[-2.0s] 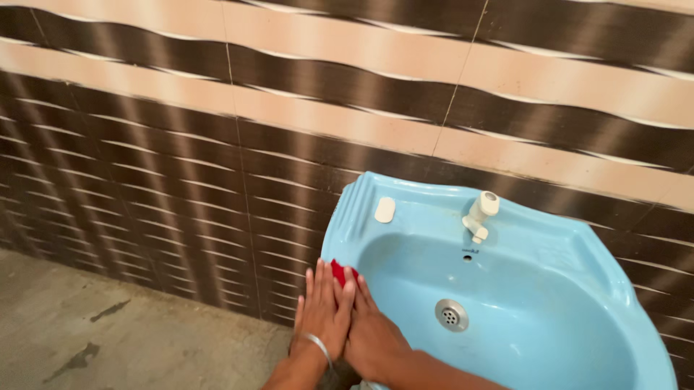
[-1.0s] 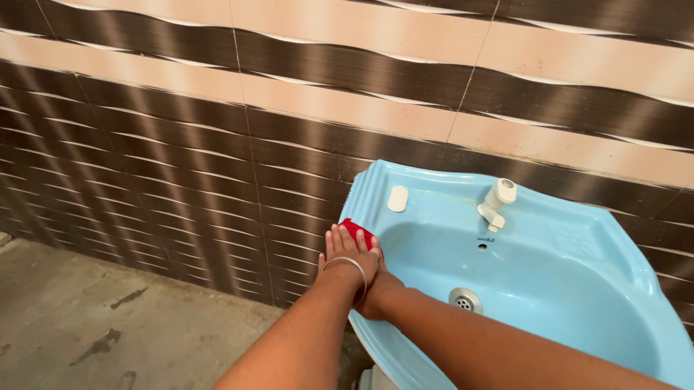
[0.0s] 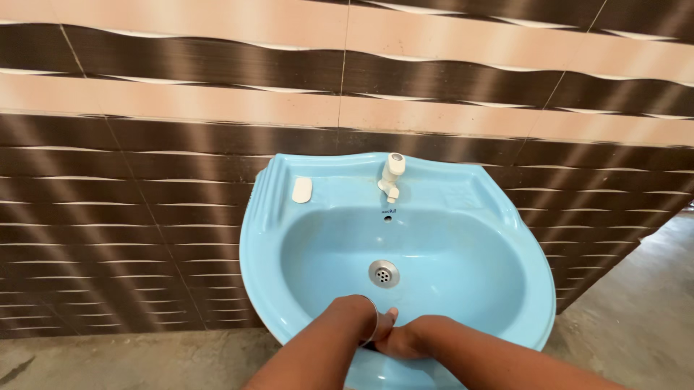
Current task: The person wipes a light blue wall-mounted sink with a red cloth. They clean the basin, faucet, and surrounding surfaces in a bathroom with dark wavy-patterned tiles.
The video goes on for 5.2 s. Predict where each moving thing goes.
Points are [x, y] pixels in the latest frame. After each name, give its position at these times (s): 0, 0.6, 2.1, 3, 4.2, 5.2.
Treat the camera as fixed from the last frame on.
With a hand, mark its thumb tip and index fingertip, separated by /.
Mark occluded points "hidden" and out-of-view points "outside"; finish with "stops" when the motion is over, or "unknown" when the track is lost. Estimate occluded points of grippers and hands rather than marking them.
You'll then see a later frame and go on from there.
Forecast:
red cloth: hidden [371, 287] hidden [421, 262] [428, 263] hidden
left hand: [397, 314]/[369, 340] [395, 305]/[367, 292] [412, 302]/[426, 312] [431, 277]/[413, 263] [447, 275]/[420, 267] [472, 307]/[439, 321]
right hand: [385, 347]/[387, 339] [382, 322]/[375, 300] [425, 337]/[425, 316] [427, 301]/[425, 269] [455, 285]/[434, 265] [456, 336]/[443, 317]

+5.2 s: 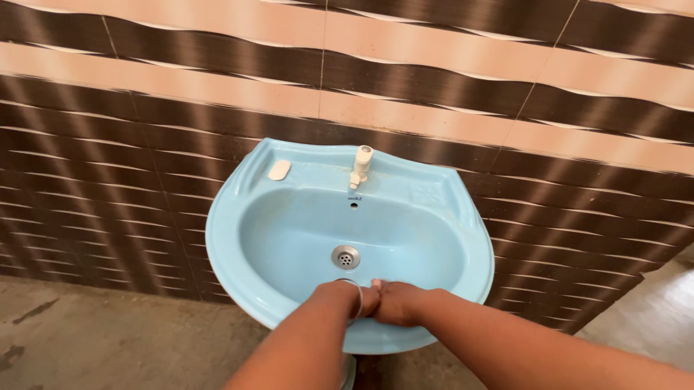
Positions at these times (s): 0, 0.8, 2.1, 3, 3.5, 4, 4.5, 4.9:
red cloth: hidden hidden [450, 264] [416, 310] [405, 312] [417, 351] [355, 323] [384, 338]
left hand: [383, 279]/[363, 294] [415, 277]/[384, 299] [453, 283]/[438, 302] [401, 316]/[387, 313] [362, 322]/[369, 314] [392, 329]/[379, 318] [404, 296]/[397, 304] [384, 312]/[376, 307]
right hand: [372, 307]/[373, 295] [404, 310]/[412, 315] [450, 288]/[444, 289] [449, 326]/[425, 304] [452, 312]/[439, 308] [444, 340]/[437, 326] [401, 338]/[400, 325] [379, 336]/[375, 315]

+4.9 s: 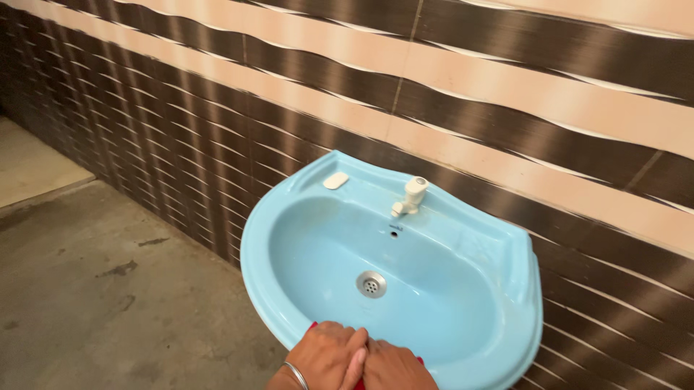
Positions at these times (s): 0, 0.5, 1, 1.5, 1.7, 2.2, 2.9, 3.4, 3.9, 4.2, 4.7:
red cloth: [360, 382] [299, 345] hidden hidden hidden hidden [264, 212] [272, 192] [288, 183] [290, 183] [277, 196]
left hand: [363, 351]/[359, 343] [305, 320]/[312, 312] [270, 270]/[277, 266] [261, 232]/[274, 230] [261, 226]/[275, 226] [281, 219]/[291, 214] [269, 227]/[241, 228] [279, 223]/[263, 189] [289, 206]/[286, 177] [295, 203]/[290, 177] [291, 219]/[260, 199]
right hand: [360, 379]/[366, 356] [298, 346]/[311, 335] [263, 290]/[272, 290] [246, 241]/[253, 247] [248, 233]/[257, 238] [236, 234]/[259, 244] [257, 213]/[254, 221] [249, 198]/[264, 188] [255, 186]/[274, 177] [258, 189]/[275, 178] [243, 215]/[255, 198]

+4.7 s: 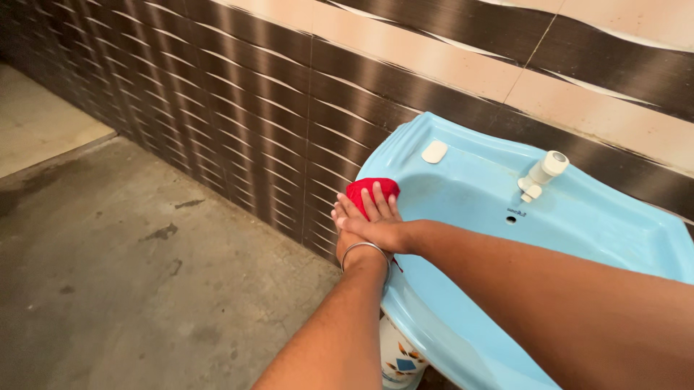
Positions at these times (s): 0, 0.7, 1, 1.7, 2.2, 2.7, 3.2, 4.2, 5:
red cloth: [372, 195] [372, 282] [377, 303] [387, 286] [412, 328] outside outside outside outside
left hand: [388, 223]/[345, 196] [346, 271]/[334, 300] [344, 287]/[342, 277] [433, 289]/[413, 293] [472, 341]/[447, 328] outside/[512, 369] outside outside outside
right hand: [340, 225]/[342, 197] [369, 319]/[387, 268] [378, 331]/[407, 305] [378, 317]/[392, 310] [418, 375]/[426, 367] outside outside outside outside

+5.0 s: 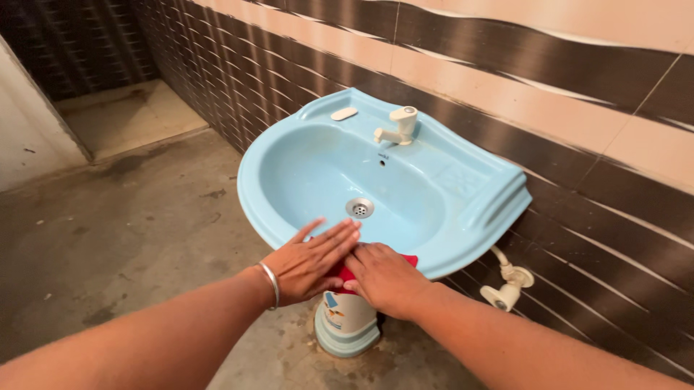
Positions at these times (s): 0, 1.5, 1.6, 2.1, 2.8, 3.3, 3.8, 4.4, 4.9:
red cloth: [349, 274] [334, 245] [340, 251] [418, 268] [486, 271] [465, 258] [507, 198] [517, 203] [528, 188]
left hand: [342, 285]/[356, 234] [382, 231]/[372, 246] [391, 233]/[381, 248] [452, 221]/[440, 227] [487, 222]/[454, 202] [446, 247]/[443, 230] [489, 179]/[487, 174] [505, 202]/[498, 178] [528, 184]/[498, 172]
right hand: [349, 286]/[353, 260] [379, 274]/[392, 269] [389, 273]/[398, 268] [457, 267]/[441, 247] [481, 263]/[449, 230] [488, 253]/[487, 232] [545, 186]/[546, 181] [540, 201]/[528, 189] [553, 215]/[542, 188]

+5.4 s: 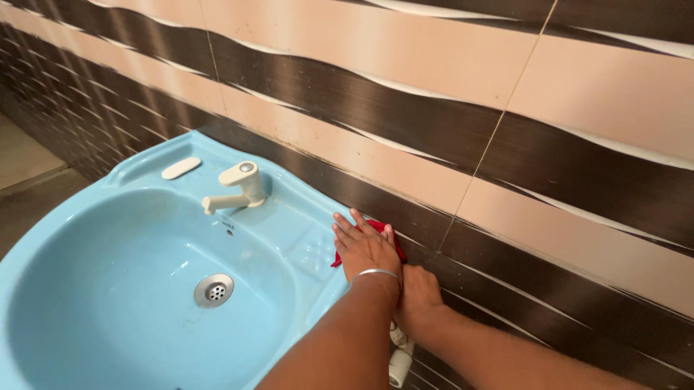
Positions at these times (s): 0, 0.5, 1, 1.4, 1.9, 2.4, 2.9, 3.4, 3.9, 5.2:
red cloth: [380, 236] [370, 259] [353, 291] [343, 305] [356, 272] [378, 238] [365, 230] [330, 218] [316, 211] [271, 234]
left hand: [385, 225]/[350, 210] [373, 256]/[337, 232] [356, 304]/[316, 260] [336, 341]/[312, 287] [349, 282]/[328, 255] [374, 235]/[341, 233] [360, 236]/[327, 230] [329, 238]/[306, 222] [304, 246]/[295, 206] [252, 306]/[260, 241]
right hand: [387, 298]/[397, 294] [405, 333]/[391, 252] [402, 382]/[365, 311] [346, 368]/[344, 319] [345, 291]/[373, 267] [393, 282]/[389, 242] [390, 268]/[375, 234] [348, 252]/[335, 232] [313, 254]/[310, 231] [269, 269]/[266, 246]

